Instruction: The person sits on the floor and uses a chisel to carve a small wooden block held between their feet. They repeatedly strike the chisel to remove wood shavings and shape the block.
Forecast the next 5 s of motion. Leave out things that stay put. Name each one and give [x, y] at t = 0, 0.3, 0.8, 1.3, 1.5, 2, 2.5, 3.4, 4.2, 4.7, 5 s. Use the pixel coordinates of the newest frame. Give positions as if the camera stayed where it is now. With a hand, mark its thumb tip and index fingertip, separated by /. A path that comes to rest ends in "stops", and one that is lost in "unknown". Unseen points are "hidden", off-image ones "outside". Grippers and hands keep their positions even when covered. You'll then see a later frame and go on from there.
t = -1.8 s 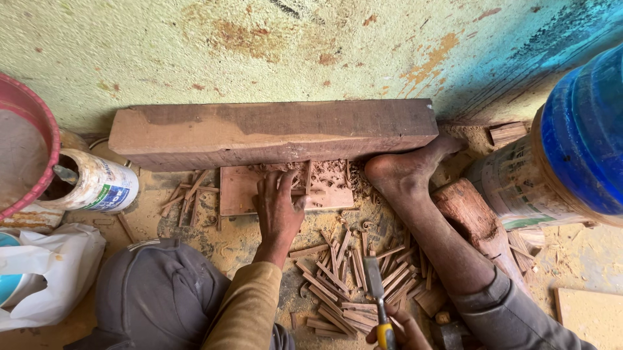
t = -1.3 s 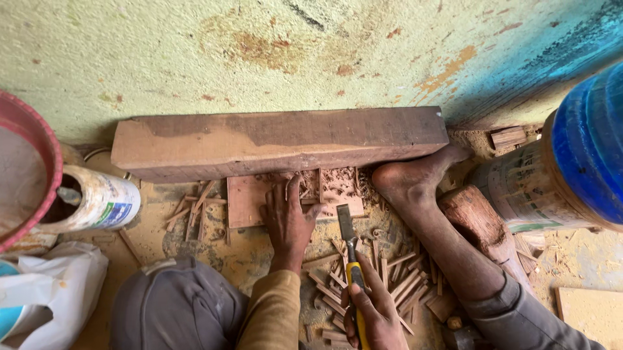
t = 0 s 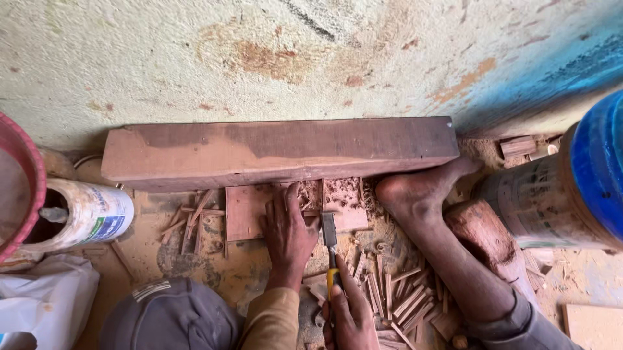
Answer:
yellow-handled chisel: [333, 266] [333, 256] [329, 237] [348, 233] [349, 252] [334, 256] [335, 256] [331, 252] [328, 248] [330, 251] [328, 255]
right hand: [335, 281]/[337, 254] [336, 272]/[340, 247] [332, 254]/[337, 230] [351, 249]/[351, 225] [358, 270]/[354, 245] [338, 271]/[342, 247] [341, 276]/[341, 252] [337, 266]/[340, 240] [331, 268]/[336, 244] stops

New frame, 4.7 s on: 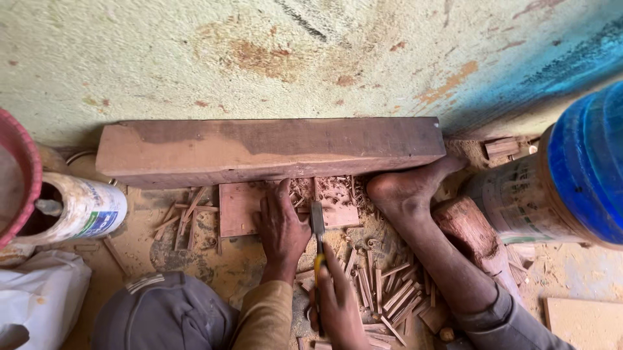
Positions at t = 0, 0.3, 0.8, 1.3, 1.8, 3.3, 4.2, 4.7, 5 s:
yellow-handled chisel: [320, 253] [318, 256] [314, 237] [369, 229] [363, 257] [332, 231] [324, 259] [320, 229] [359, 237]
left hand: [307, 219]/[282, 181] [310, 217]/[280, 182] [313, 209]/[280, 182] [317, 218]/[281, 180] [306, 209]/[299, 207] [328, 215]/[280, 181] [316, 216]/[280, 182] [320, 211]/[282, 184] [312, 216]/[297, 191]
right hand: [320, 264]/[326, 241] [320, 267]/[325, 243] [318, 251]/[323, 230] [356, 253]/[352, 230] [366, 275]/[369, 251] [328, 269]/[331, 248] [328, 268]/[327, 243] [322, 242]/[326, 219] [365, 256]/[367, 226]

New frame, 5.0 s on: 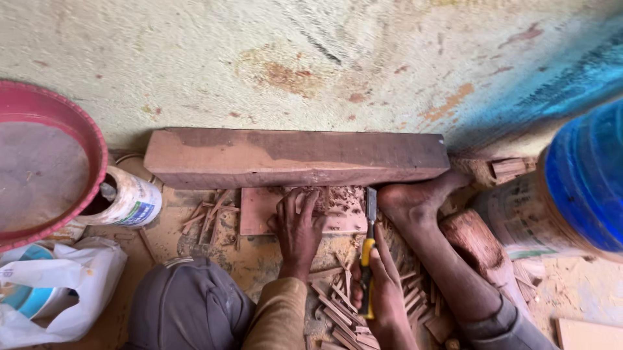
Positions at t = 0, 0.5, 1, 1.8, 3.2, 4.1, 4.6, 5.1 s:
yellow-handled chisel: [370, 237] [360, 263] [346, 267] [336, 251] [341, 227] [371, 272] [344, 271] [339, 257]
left hand: [328, 219]/[316, 194] [332, 214]/[319, 212] [332, 224]/[310, 190] [324, 227]/[304, 185] [315, 209]/[304, 182] [335, 221]/[317, 204] [334, 225]/[301, 185] [337, 221]/[300, 188]
right hand: [375, 254]/[378, 229] [363, 280]/[364, 254] [347, 278]/[354, 250] [333, 256]/[344, 236] [340, 234]/[346, 214] [371, 276]/[380, 255] [343, 277]/[349, 252] [336, 260]/[342, 239]

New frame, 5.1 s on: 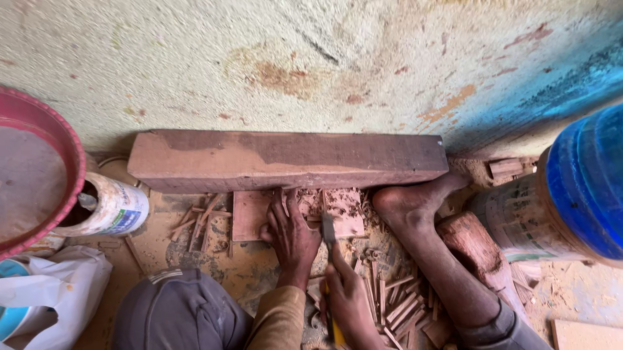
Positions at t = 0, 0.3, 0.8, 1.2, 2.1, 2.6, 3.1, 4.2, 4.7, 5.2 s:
yellow-handled chisel: [331, 262] [330, 256] [333, 236] [377, 284] [420, 314] [421, 308] [409, 301] [403, 298] stops
thin wooden peg: [324, 201] [324, 201] hidden hidden [319, 235] hidden hidden [163, 200] stops
short flat wooden strip: [315, 219] [314, 217] [318, 219] [333, 219] hidden hidden hidden [304, 196] [331, 192] [314, 209]
left hand: [328, 224]/[289, 190] [326, 218]/[289, 190] [336, 220]/[292, 186] [322, 212]/[311, 190] [310, 232]/[312, 210] [312, 223]/[321, 210] [273, 214]/[272, 206] [307, 208]/[300, 190] [332, 213]/[337, 196] [298, 211]/[306, 202]
right hand: [328, 266]/[334, 242] [331, 263]/[336, 241] [337, 242]/[336, 224] [379, 290]/[382, 267] [424, 322]/[425, 291] [424, 317]/[427, 285] [411, 309]/[414, 281] [405, 305]/[411, 280] stops

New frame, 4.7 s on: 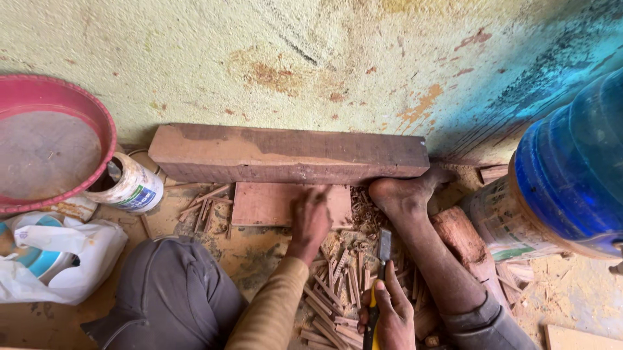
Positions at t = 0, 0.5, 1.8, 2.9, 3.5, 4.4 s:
yellow-handled chisel: [381, 277] [381, 277] [400, 274] [384, 277] [338, 271] [315, 255]
short flat wooden strip: [326, 191] [310, 204] [312, 211] [312, 210] [315, 211] [317, 212]
left hand: [327, 209]/[331, 195] [297, 206]/[304, 199] [328, 264]/[332, 265] [306, 210]/[307, 207] [316, 220]/[298, 190] [312, 220]/[293, 186]
right hand: [379, 282]/[390, 265] [379, 283]/[391, 265] [387, 284]/[411, 259] [373, 284]/[394, 266] [337, 288]/[348, 257] [313, 258]/[324, 246]

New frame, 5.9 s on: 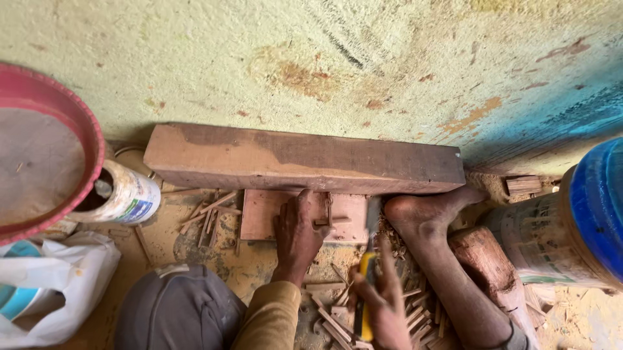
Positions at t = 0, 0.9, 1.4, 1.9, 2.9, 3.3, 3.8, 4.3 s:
yellow-handled chisel: [369, 251] [344, 277] [340, 275] [337, 257] [375, 259] [385, 275] [353, 276] [342, 270]
left hand: [330, 230]/[305, 188] [327, 228]/[309, 187] [330, 228]/[307, 187] [327, 226]/[306, 185] [332, 220]/[325, 195] [324, 223]/[332, 211] [332, 227]/[320, 190] [330, 223]/[309, 179]
right hand: [357, 275]/[373, 238] [355, 306]/[358, 281] [349, 299]/[352, 274] [343, 282]/[348, 262] [389, 292]/[383, 260] [392, 304]/[395, 277] [364, 303]/[366, 278] [351, 294]/[355, 271]

